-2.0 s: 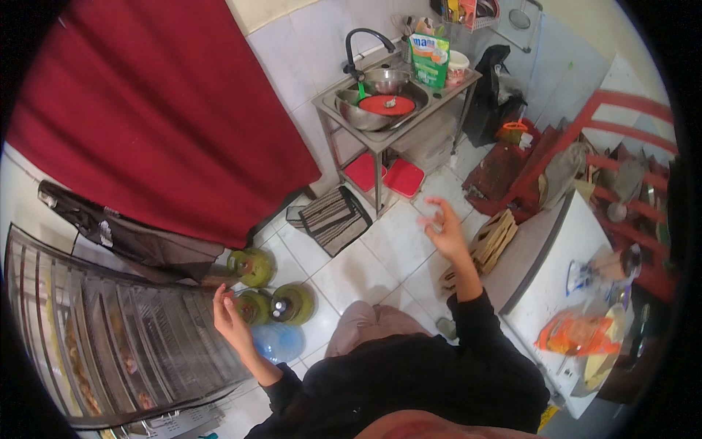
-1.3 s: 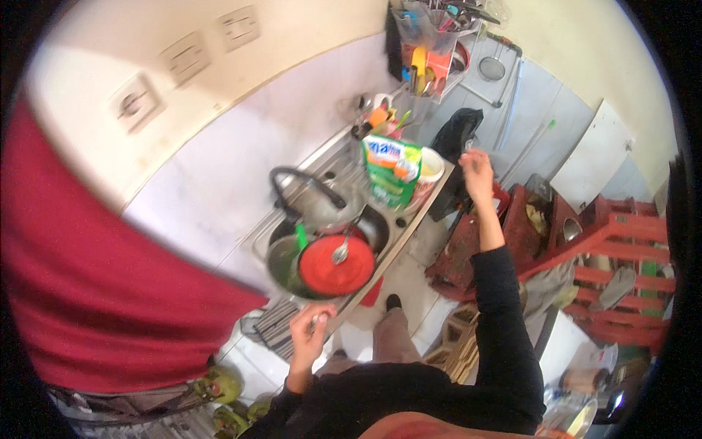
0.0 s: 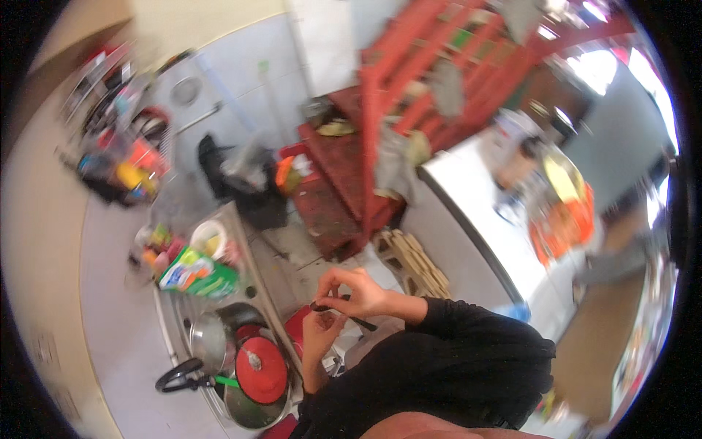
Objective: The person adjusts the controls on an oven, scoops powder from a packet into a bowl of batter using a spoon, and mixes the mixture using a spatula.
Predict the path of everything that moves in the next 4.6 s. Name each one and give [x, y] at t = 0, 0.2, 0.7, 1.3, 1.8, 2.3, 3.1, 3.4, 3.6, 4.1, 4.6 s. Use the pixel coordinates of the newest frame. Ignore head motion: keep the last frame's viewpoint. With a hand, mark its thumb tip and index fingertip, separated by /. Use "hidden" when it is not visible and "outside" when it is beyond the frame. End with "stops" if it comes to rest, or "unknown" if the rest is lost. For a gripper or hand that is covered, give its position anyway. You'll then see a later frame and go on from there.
metal spoon: [342, 314] [402, 317] [555, 299] [591, 297] [585, 239] [603, 263] [615, 317] [616, 314] [616, 314] [616, 294] [613, 243]
orange cornstarch packet: [560, 225] [560, 225] [560, 225] [541, 227] [568, 225] [560, 232] [528, 219] [537, 221] [539, 223] [543, 223] [565, 228]
left hand: [340, 315]/[333, 302] [419, 318]/[418, 313] [555, 296]/[550, 291] [534, 256]/[525, 235] [557, 247]/[548, 219] [571, 215]/[574, 196] [521, 212]/[508, 204] [532, 221]/[519, 212] [534, 224]/[521, 216] [535, 237]/[524, 226] [559, 240]/[550, 230]
right hand: [322, 301]/[323, 292] [410, 319]/[413, 314] [582, 298]/[572, 299] [614, 305]/[603, 304] [606, 248]/[596, 249] [621, 270]/[613, 269] [625, 324]/[621, 323] [627, 319]/[622, 319] [628, 319]/[623, 319] [629, 299]/[625, 300] [629, 238]/[624, 241]

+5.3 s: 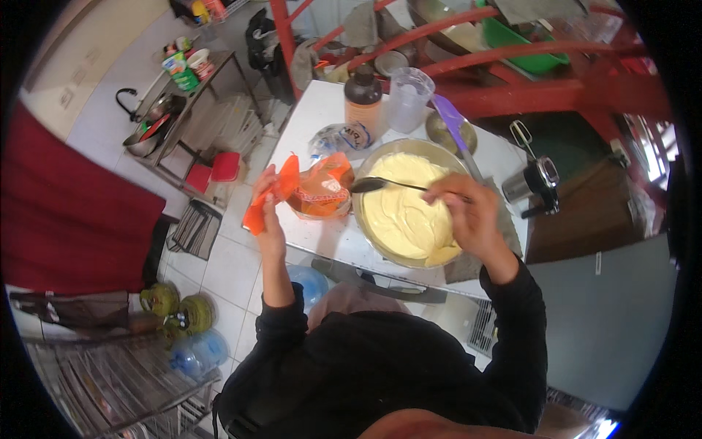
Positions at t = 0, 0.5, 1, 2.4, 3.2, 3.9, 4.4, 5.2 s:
metal spoon: [400, 185] [336, 175] [344, 163] [309, 183] [309, 183] [315, 175] [327, 165] [341, 160]
orange cornstarch packet: [318, 189] [317, 191] [322, 191] [296, 190] [301, 187] [285, 190] [285, 189] hidden
left hand: [270, 193]/[277, 177] [273, 201]/[279, 188] [267, 175]/[286, 172] [292, 191]/[290, 181] [303, 195]/[302, 183] [263, 189]/[260, 175] [235, 195]/[245, 174] unknown
right hand: [437, 196]/[434, 190] [354, 174]/[348, 164] [349, 139]/[349, 142] [379, 294]/[369, 280] [362, 225]/[344, 184] [310, 172]/[309, 164] [321, 164]/[322, 161] [347, 130]/[348, 140]

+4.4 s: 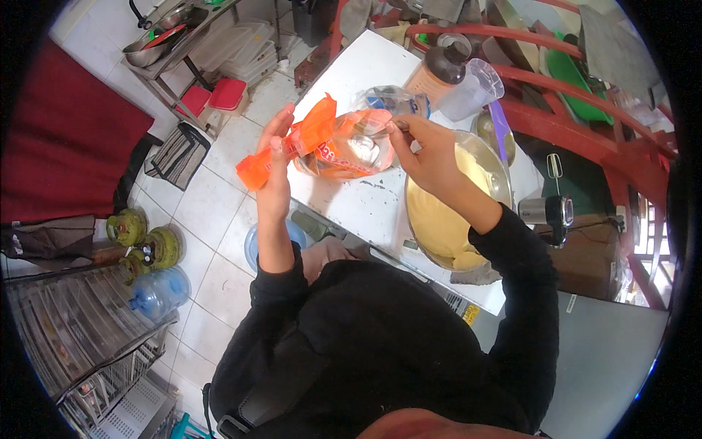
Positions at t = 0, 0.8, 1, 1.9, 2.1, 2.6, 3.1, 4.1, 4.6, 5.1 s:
metal spoon: [384, 128] [398, 127] [400, 128] [503, 188] [502, 198] [506, 199] [506, 200] [513, 199] [510, 199] [505, 203]
right hand: [391, 128]/[392, 125] [431, 101]/[424, 111] [434, 101]/[429, 114] [536, 183]/[529, 187] [533, 195]/[525, 199] [539, 198]/[530, 201] [538, 199]/[530, 202] [545, 199]/[537, 201] [542, 199]/[534, 204] [527, 214]/[527, 212]

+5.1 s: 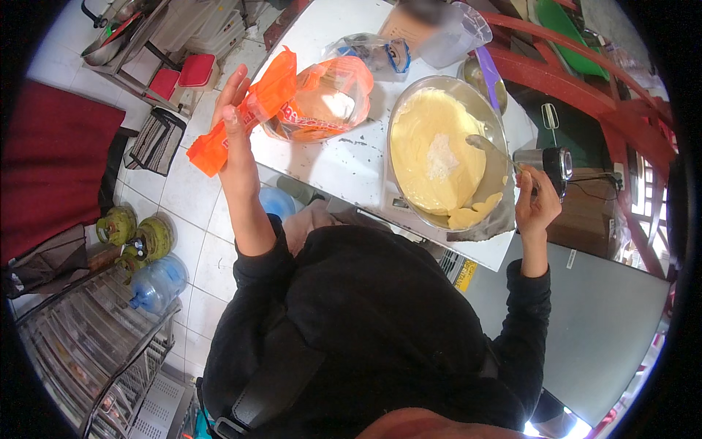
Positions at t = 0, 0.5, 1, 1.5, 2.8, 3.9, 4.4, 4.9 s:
metal spoon: [502, 157] [496, 113] [340, 87] [354, 84] [475, 159] [420, 76] [350, 80] [342, 96]
right hand: [528, 170]/[527, 168] [547, 121]/[535, 116] [342, 86]/[335, 76] [363, 63]/[364, 68] [501, 179]/[499, 175] [490, 73]/[474, 67] [373, 72]/[373, 65] [359, 87]/[357, 75]

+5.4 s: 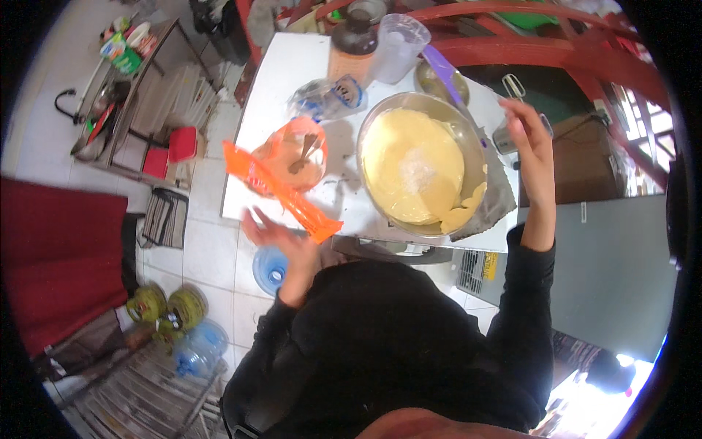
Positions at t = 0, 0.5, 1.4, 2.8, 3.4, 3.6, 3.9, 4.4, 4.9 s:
large metal bowl of batter: [421, 164] [420, 168] [492, 218] [494, 192] stops
purple spatula with grey handle: [450, 83] [450, 83] [450, 83] [486, 65] [548, 217] [553, 202] [544, 208] [556, 214] [534, 218]
left hand: [320, 219]/[256, 216] [353, 169]/[360, 156] [440, 199]/[455, 198] [455, 202]/[451, 184] [461, 201]/[457, 185] stops
right hand: [509, 124]/[503, 107] [497, 205]/[476, 191] [540, 254]/[515, 232] [496, 108]/[500, 91] [568, 252]/[562, 229] [568, 232]/[562, 217] [553, 233]/[547, 219] [569, 245]/[565, 226] [552, 250]/[545, 230]

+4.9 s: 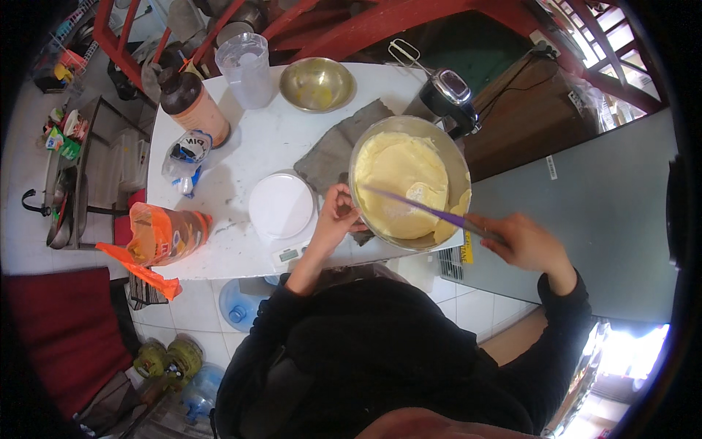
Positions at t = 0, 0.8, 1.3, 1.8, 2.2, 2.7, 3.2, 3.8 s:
purple spatula with grey handle: [439, 213] [455, 211] [453, 164] [474, 198] [478, 178] [467, 240] [405, 198] [477, 228]
right hand: [490, 242]/[474, 217] [505, 237]/[491, 214] [495, 191]/[481, 167] [530, 228]/[512, 207] [525, 209]/[517, 190] [494, 262]/[500, 269] [456, 233]/[451, 236] [497, 275]/[492, 266]

